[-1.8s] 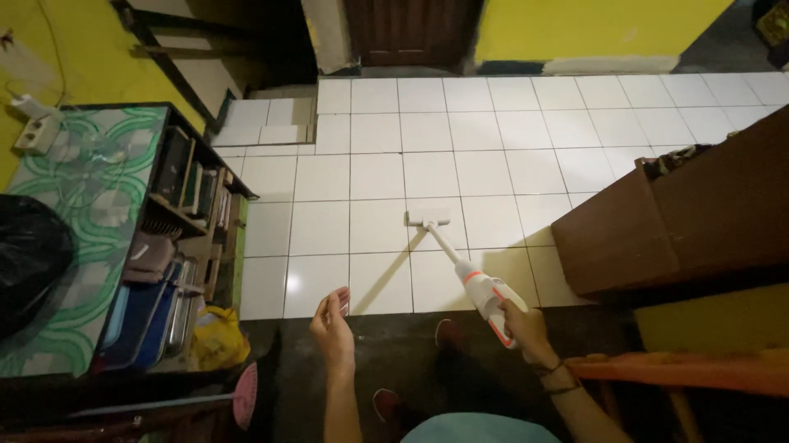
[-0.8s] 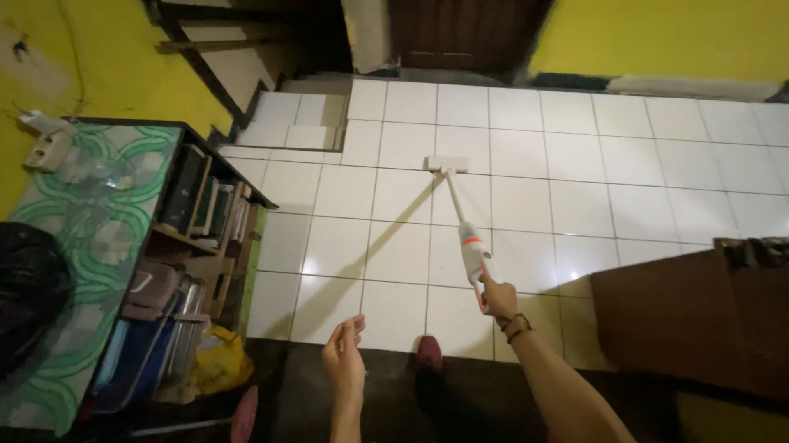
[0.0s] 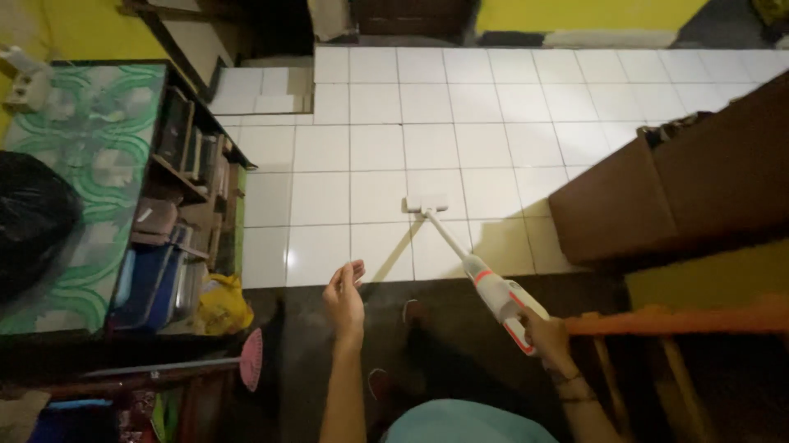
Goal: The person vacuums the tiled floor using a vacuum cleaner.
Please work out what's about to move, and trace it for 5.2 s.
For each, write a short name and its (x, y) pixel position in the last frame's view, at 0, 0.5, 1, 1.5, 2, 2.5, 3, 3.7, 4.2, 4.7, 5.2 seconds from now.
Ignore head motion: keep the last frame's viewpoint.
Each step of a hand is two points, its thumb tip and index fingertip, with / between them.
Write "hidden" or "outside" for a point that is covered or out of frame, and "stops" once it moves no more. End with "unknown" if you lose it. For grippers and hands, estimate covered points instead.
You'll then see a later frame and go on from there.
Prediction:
white stick vacuum cleaner: (481, 274) (492, 305) (494, 235) (497, 262) (496, 334) (474, 285) (443, 231) (495, 329) (517, 351) (517, 382) (498, 358)
left hand: (345, 266)/(359, 263) (368, 283)/(381, 281) (376, 289)/(386, 285) (380, 316)/(391, 309) (362, 346)/(377, 339) (351, 331)/(367, 324) (325, 354)/(336, 345) (341, 359)/(356, 349) (362, 404)/(375, 392) (387, 431)/(399, 417) (405, 424)/(416, 413)
right hand: (522, 311)/(522, 325) (539, 366)/(535, 355) (521, 275)/(518, 277) (528, 295)/(528, 309) (541, 390)/(535, 390) (506, 311)/(508, 322) (456, 250)/(459, 261) (551, 363)/(551, 383) (568, 388)/(565, 392) (553, 428)/outside (535, 402)/(529, 390)

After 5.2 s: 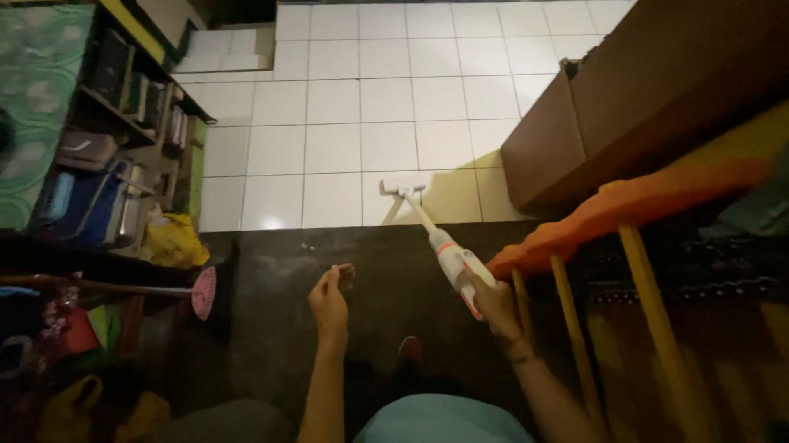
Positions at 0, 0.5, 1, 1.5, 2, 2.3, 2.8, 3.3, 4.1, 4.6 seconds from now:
white stick vacuum cleaner: (445, 247) (450, 258) (410, 227) (429, 239) (464, 289) (488, 256) (524, 253) (525, 290) (554, 237) (552, 229)
left hand: (333, 267)/(348, 265) (319, 291)/(334, 286) (295, 296)/(312, 291) (292, 283)/(309, 281) (301, 265)/(319, 264) (325, 255)/(342, 254) (390, 266)/(404, 266) (423, 270)/(435, 271) (427, 250)/(437, 248) (436, 248)/(445, 246)
right hand: (474, 286)/(472, 279) (471, 294)/(470, 299) (424, 249)/(427, 266) (454, 266)/(462, 282) (496, 337)/(496, 351) (518, 294)/(530, 287) (564, 292)/(569, 297) (561, 334)/(557, 350) (577, 271)/(575, 286) (572, 270)/(572, 279)

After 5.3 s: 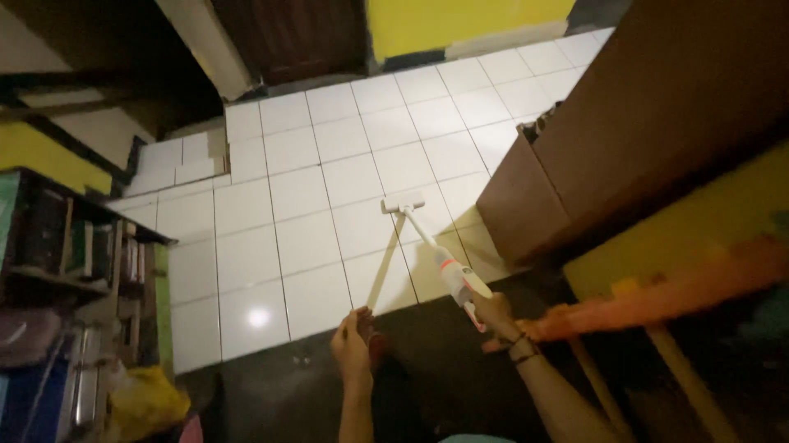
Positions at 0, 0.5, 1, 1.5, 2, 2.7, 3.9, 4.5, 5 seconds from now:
white stick vacuum cleaner: (446, 263) (460, 272) (493, 288) (490, 252) (481, 333) (479, 406) (507, 372) (505, 336) (503, 321)
left hand: (351, 313)/(365, 309) (312, 265)/(327, 264) (368, 258)/(383, 260) (376, 314)/(388, 310) (328, 403)/(345, 392) outside outside outside (340, 438)/(354, 423)
right hand: (470, 295)/(477, 308) (517, 312)/(519, 329) (539, 340)/(543, 356) (506, 287)/(509, 301) (514, 373)/(521, 397) outside (559, 404)/(558, 419) (532, 365)/(531, 378) (538, 347)/(537, 354)

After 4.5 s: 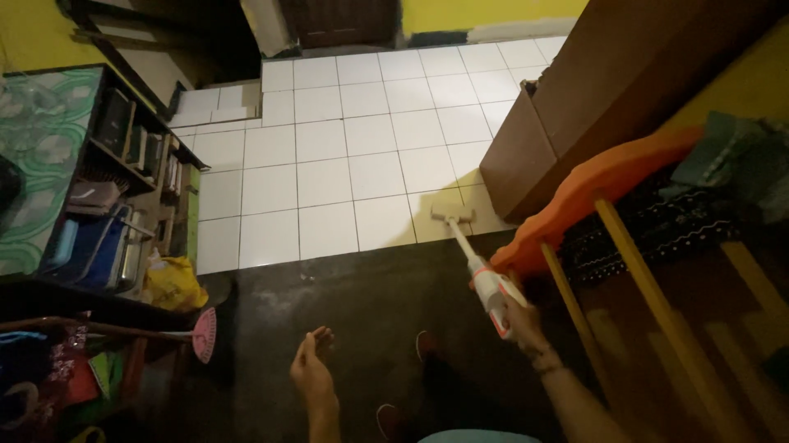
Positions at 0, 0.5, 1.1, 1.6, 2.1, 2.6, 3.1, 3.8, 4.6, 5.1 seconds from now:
white stick vacuum cleaner: (481, 271) (480, 257) (470, 181) (459, 188) (456, 239) (437, 219) (431, 162) (436, 108) (472, 126) (476, 104)
left hand: (307, 335)/(323, 329) (317, 314)/(332, 309) (313, 296)/(326, 293) (338, 258)/(350, 255) (161, 196)/(147, 192) (190, 199)/(179, 193) (235, 156)/(232, 156) (314, 43)/(314, 49) (351, 12)/(356, 20) (370, 12)/(374, 20)
right hand: (502, 296)/(500, 310) (509, 281)/(509, 289) (474, 203)/(475, 207) (469, 217)/(468, 219) (483, 281)/(481, 275) (457, 255)/(457, 253) (435, 185)/(438, 195) (447, 132)/(447, 122) (502, 149)/(505, 155) (496, 125)/(497, 137)

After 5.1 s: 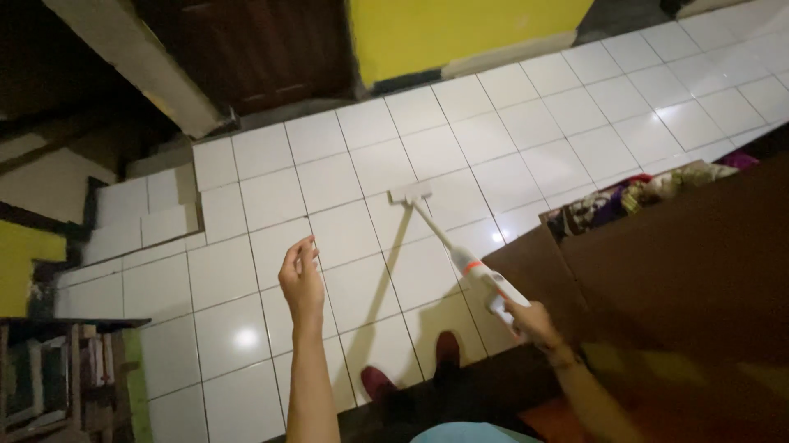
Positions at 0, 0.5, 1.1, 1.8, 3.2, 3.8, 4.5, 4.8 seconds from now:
white stick vacuum cleaner: (470, 266) (473, 236) (438, 220) (400, 163) (448, 244) (428, 215) (421, 164) (433, 185)
left hand: (304, 243)/(312, 238) (327, 227)/(337, 223) (314, 217)/(328, 212) (292, 211)/(304, 208) (292, 258)/(308, 251) (294, 221)/(308, 217) (316, 203)/(330, 203) (317, 202)/(331, 202)
right hand: (507, 304)/(509, 316) (511, 266)/(509, 275) (466, 253)/(467, 255) (411, 188)/(416, 201) (497, 260)/(498, 270) (471, 236)/(473, 246) (440, 201)/(437, 187) (464, 225)/(459, 202)

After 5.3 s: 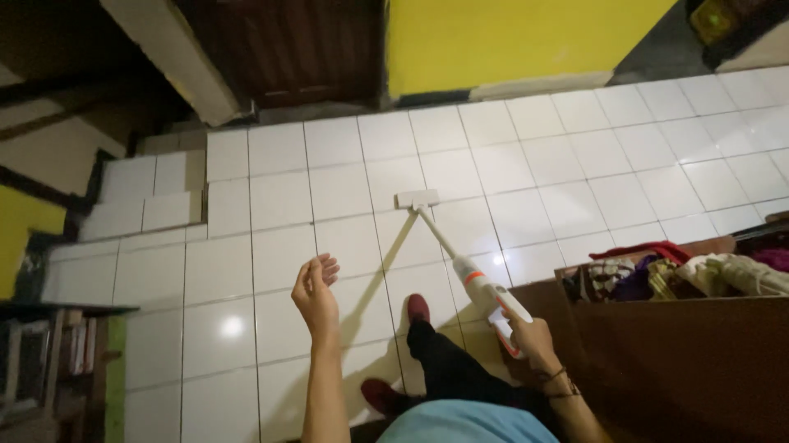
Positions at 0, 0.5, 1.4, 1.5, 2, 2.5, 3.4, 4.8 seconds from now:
white stick vacuum cleaner: (472, 276) (467, 198) (447, 161) (449, 165) (438, 154) (434, 150) (521, 258) (500, 204)
left hand: (313, 260)/(328, 256) (330, 200)/(343, 200) (331, 169)/(344, 170) (331, 169)/(342, 169) (324, 178)/(333, 178) (342, 154)/(352, 158) (373, 206)/(386, 212) (482, 89)/(486, 102)
right hand: (505, 312)/(508, 327) (493, 244)/(488, 222) (471, 186)/(471, 184) (473, 176)/(479, 197) (461, 160)/(466, 185) (451, 170)/(457, 176) (577, 295)/(575, 326) (514, 241)/(515, 243)

